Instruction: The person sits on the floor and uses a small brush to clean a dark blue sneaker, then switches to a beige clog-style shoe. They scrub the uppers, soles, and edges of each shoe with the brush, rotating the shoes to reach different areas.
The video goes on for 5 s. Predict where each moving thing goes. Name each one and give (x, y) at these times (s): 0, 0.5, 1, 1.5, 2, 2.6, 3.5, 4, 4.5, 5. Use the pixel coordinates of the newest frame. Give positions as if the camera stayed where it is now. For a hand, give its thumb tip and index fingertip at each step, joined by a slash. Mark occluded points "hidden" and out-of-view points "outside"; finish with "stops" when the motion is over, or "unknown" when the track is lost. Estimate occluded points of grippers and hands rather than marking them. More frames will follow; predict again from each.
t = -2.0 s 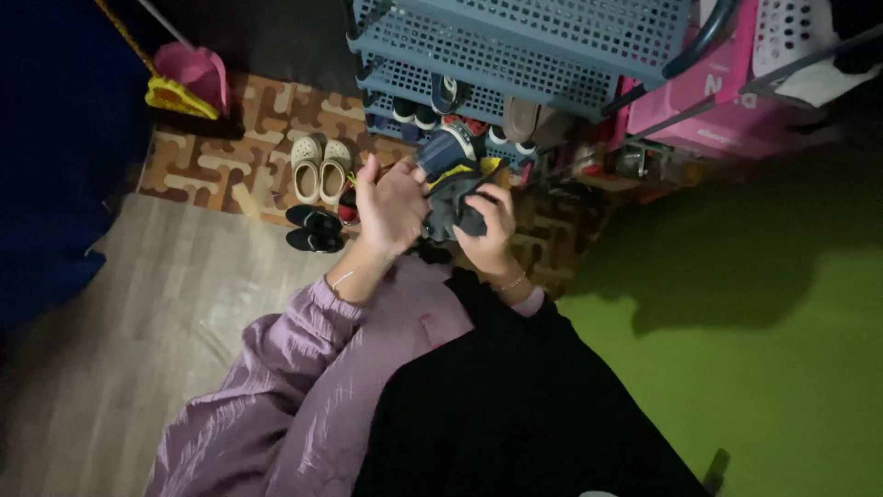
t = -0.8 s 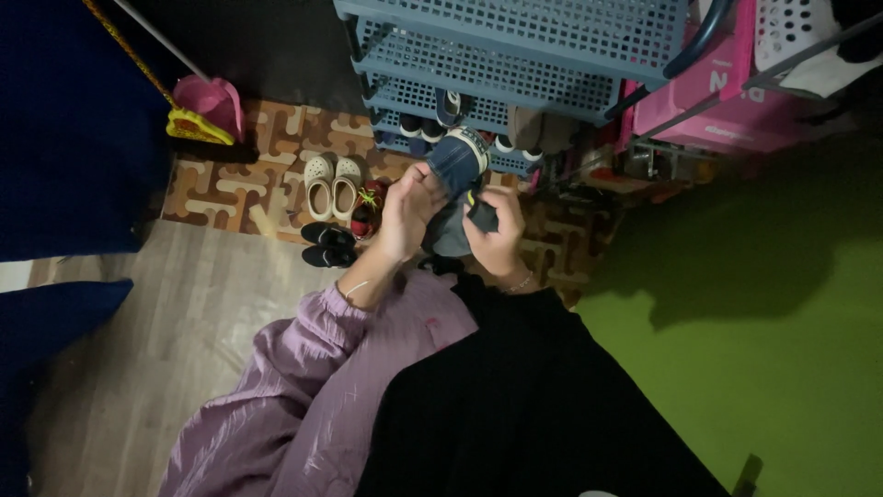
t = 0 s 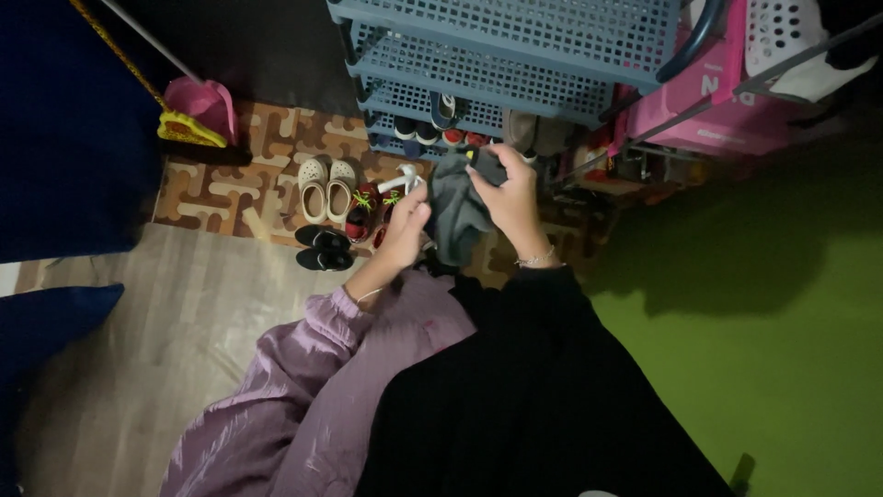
dark blue sneaker with white laces: (425, 210) (421, 211) (418, 175) (425, 176) (450, 210) (458, 243) (456, 217) (446, 193) (439, 170) (425, 173)
grey cleaning cloth with yellow patch: (459, 197) (458, 192) (461, 187) (463, 190) (478, 142) (448, 217) (483, 174) (486, 158) (488, 187) (458, 205)
left hand: (424, 201)/(450, 192) (453, 249)/(426, 237) (464, 242)/(422, 235) (460, 247)/(429, 240) (455, 288)/(440, 282) (455, 272)/(440, 272) (450, 263)/(436, 268) (442, 267)/(429, 253) (449, 223)/(423, 213) (452, 210)/(423, 192)
right hand: (465, 171)/(478, 149) (451, 167)/(463, 150) (464, 161)/(465, 147) (461, 196)/(463, 175) (481, 155)/(472, 134) (458, 229)/(422, 220) (496, 175)/(477, 170) (478, 174)/(477, 143) (484, 198)/(478, 164) (457, 221)/(445, 179)

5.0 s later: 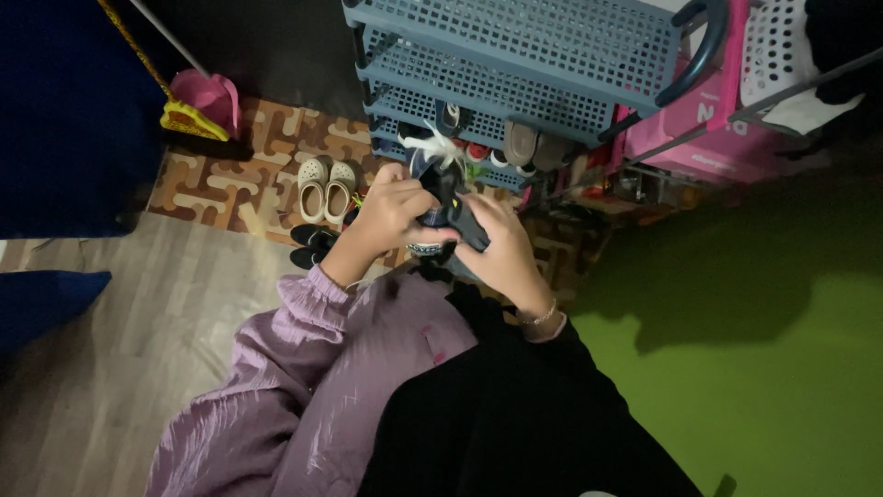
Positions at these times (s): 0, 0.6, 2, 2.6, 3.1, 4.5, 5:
dark blue sneaker with white laces: (433, 191) (433, 202) (457, 222) (453, 221) (461, 249) (456, 213) (454, 202)
grey cleaning cloth with yellow patch: (464, 224) (455, 234) (493, 171) (466, 203) (443, 226) (495, 208) (487, 247)
left hand: (458, 229)/(430, 209) (454, 267)/(430, 212) (453, 342)/(452, 279) (450, 314)/(446, 280) (456, 314)/(452, 285) (459, 294)/(437, 260) (469, 275)/(442, 244)
right hand: (462, 239)/(453, 197) (454, 258)/(442, 227) (485, 179)/(489, 160) (476, 212)/(456, 197) (462, 229)/(431, 223) (488, 199)/(479, 176) (484, 246)/(488, 216)

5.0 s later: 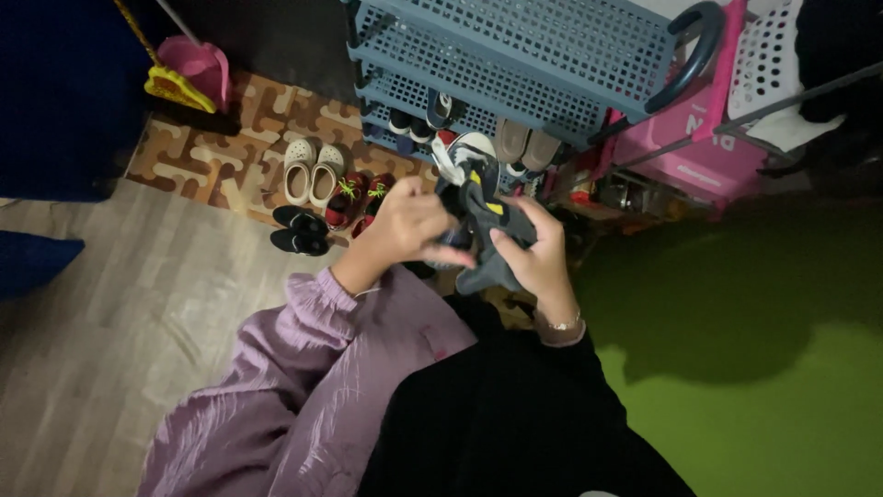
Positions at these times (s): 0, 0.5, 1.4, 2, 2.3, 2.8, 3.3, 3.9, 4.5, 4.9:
dark blue sneaker with white laces: (462, 186) (456, 231) (489, 175) (482, 166) (486, 168) (467, 162) (470, 165) (471, 160) (481, 163) (499, 173)
grey cleaning cloth with yellow patch: (491, 235) (490, 237) (492, 234) (496, 226) (512, 215) (497, 190) (516, 187) (529, 199) (486, 218) (518, 214)
left hand: (473, 261)/(447, 228) (467, 211)/(464, 198) (464, 154)/(473, 166) (433, 156)/(444, 156) (440, 165)/(450, 159) (440, 167)/(449, 165) (437, 166)/(447, 159) (432, 160)/(440, 152) (440, 161)/(452, 153) (450, 169)/(461, 165)
right hand: (488, 233)/(494, 204) (480, 250)/(476, 221) (473, 240)/(487, 218) (493, 217)/(515, 203) (504, 202)/(532, 197) (487, 192)/(504, 175) (509, 195)/(528, 177) (526, 192)/(550, 188) (504, 194)/(491, 194) (539, 188)/(532, 199)

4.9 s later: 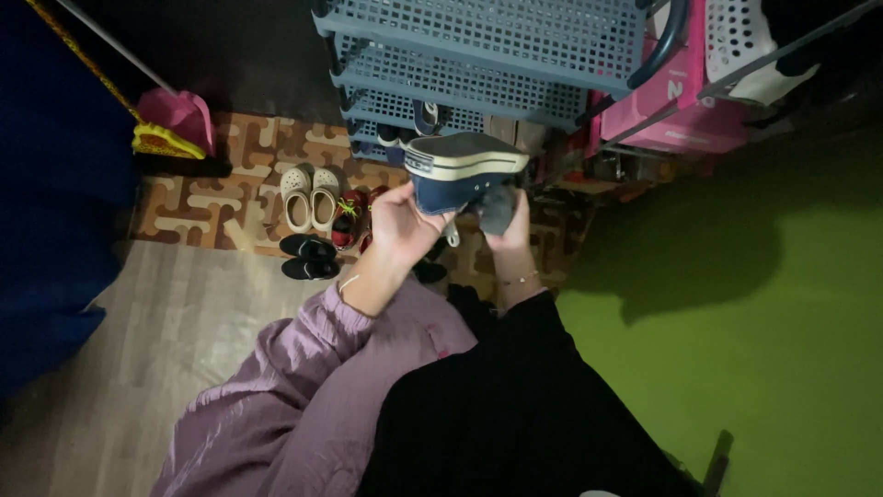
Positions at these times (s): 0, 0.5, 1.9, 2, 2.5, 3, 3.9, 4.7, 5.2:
dark blue sneaker with white laces: (462, 170) (478, 180) (488, 196) (484, 198) (475, 211) (483, 179) (469, 205) (459, 226) (461, 231)
grey cleaning cloth with yellow patch: (497, 207) (472, 249) (532, 188) (540, 174) (517, 165) (430, 211) (540, 162) (432, 205) (430, 215)
left hand: (414, 174)/(425, 168) (495, 240)/(483, 199) (455, 246)/(447, 257) (452, 245)/(443, 255) (446, 251)/(436, 260) (436, 244)/(431, 251) (429, 253)/(419, 259) (428, 252)/(418, 257) (429, 256)/(424, 261)
right hand: (513, 179)/(508, 191) (496, 216)/(471, 211) (536, 193)/(546, 169) (546, 181)/(556, 155) (524, 179)/(517, 151) (441, 226)/(420, 201) (553, 162)/(548, 132) (436, 206)/(419, 198) (420, 209)/(402, 206)

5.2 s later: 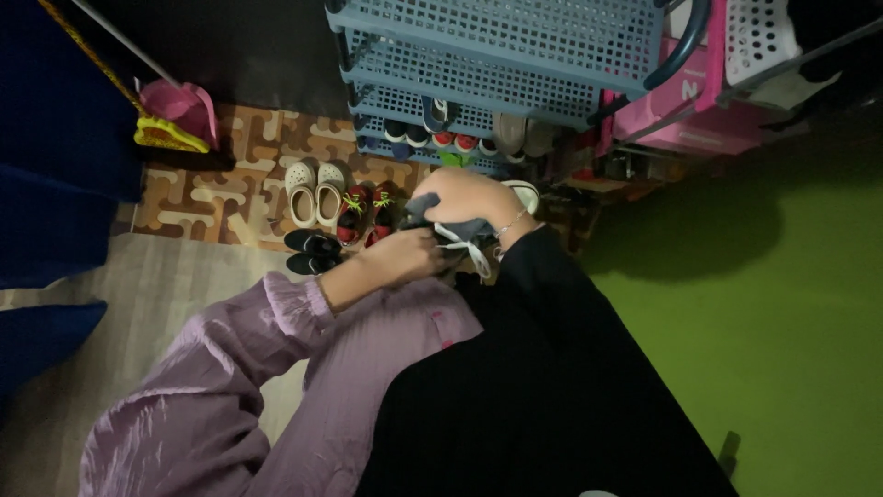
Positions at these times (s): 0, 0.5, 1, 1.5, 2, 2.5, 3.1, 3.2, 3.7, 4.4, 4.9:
dark blue sneaker with white laces: (469, 232) (463, 217) (465, 186) (455, 177) (460, 154) (464, 156) (470, 182) (474, 190) (468, 200) (485, 175) (481, 179)
grey cleaning cloth with yellow patch: (439, 217) (471, 177) (519, 142) (489, 177) (467, 221) (451, 240) (518, 158) (528, 145) (496, 158) (431, 227) (469, 203)
left hand: (437, 257)/(432, 262) (431, 239)/(423, 251) (424, 228)/(415, 235) (399, 252)/(420, 231) (436, 237)/(438, 217) (436, 232)/(436, 223) (442, 247)/(445, 245) (446, 250)/(445, 249) (444, 250)/(443, 253) (425, 259)/(440, 244) (430, 251)/(446, 245)
right hand: (429, 211)/(410, 207) (468, 175)/(458, 164) (522, 148)/(523, 121) (479, 195)/(486, 170) (450, 221)/(472, 202) (435, 252)/(453, 233) (518, 163)/(524, 136) (528, 154)/(533, 122) (494, 179)/(491, 154) (437, 252)/(420, 229) (472, 193)/(467, 170)

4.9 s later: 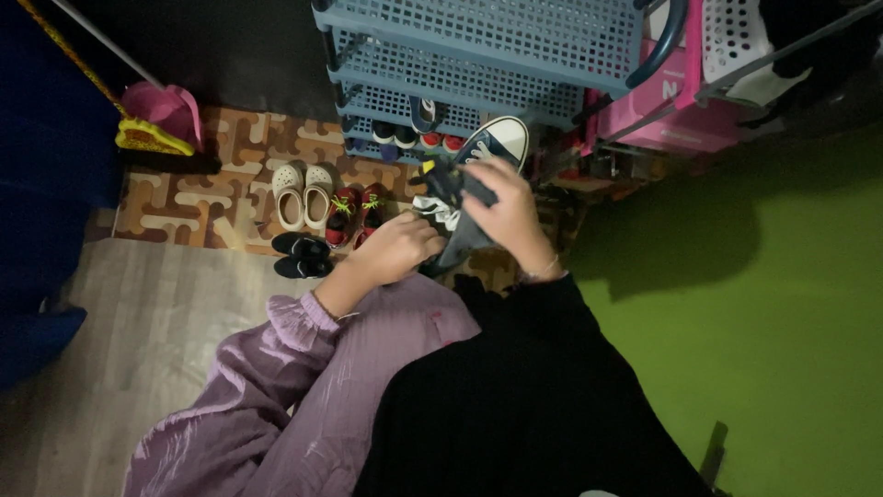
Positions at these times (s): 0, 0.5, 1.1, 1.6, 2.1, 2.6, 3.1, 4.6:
dark blue sneaker with white laces: (472, 177) (468, 191) (460, 194) (446, 169) (448, 170) (454, 171) (468, 199) (469, 203)
grey cleaning cloth with yellow patch: (461, 200) (516, 146) (498, 164) (461, 221) (443, 246) (473, 213) (523, 171) (424, 195)
left hand: (422, 248)/(439, 242) (436, 247)/(441, 249) (426, 251)/(435, 252) (439, 244)/(432, 229) (443, 239)/(441, 213) (441, 255)/(437, 233) (442, 256)/(445, 254) (437, 226)/(428, 230)
right hand: (463, 190)/(459, 167) (522, 144)/(523, 114) (497, 176)/(499, 153) (456, 226)/(458, 200) (427, 268)/(436, 240) (469, 221)/(476, 201) (523, 165)/(534, 144) (414, 190)/(396, 186)

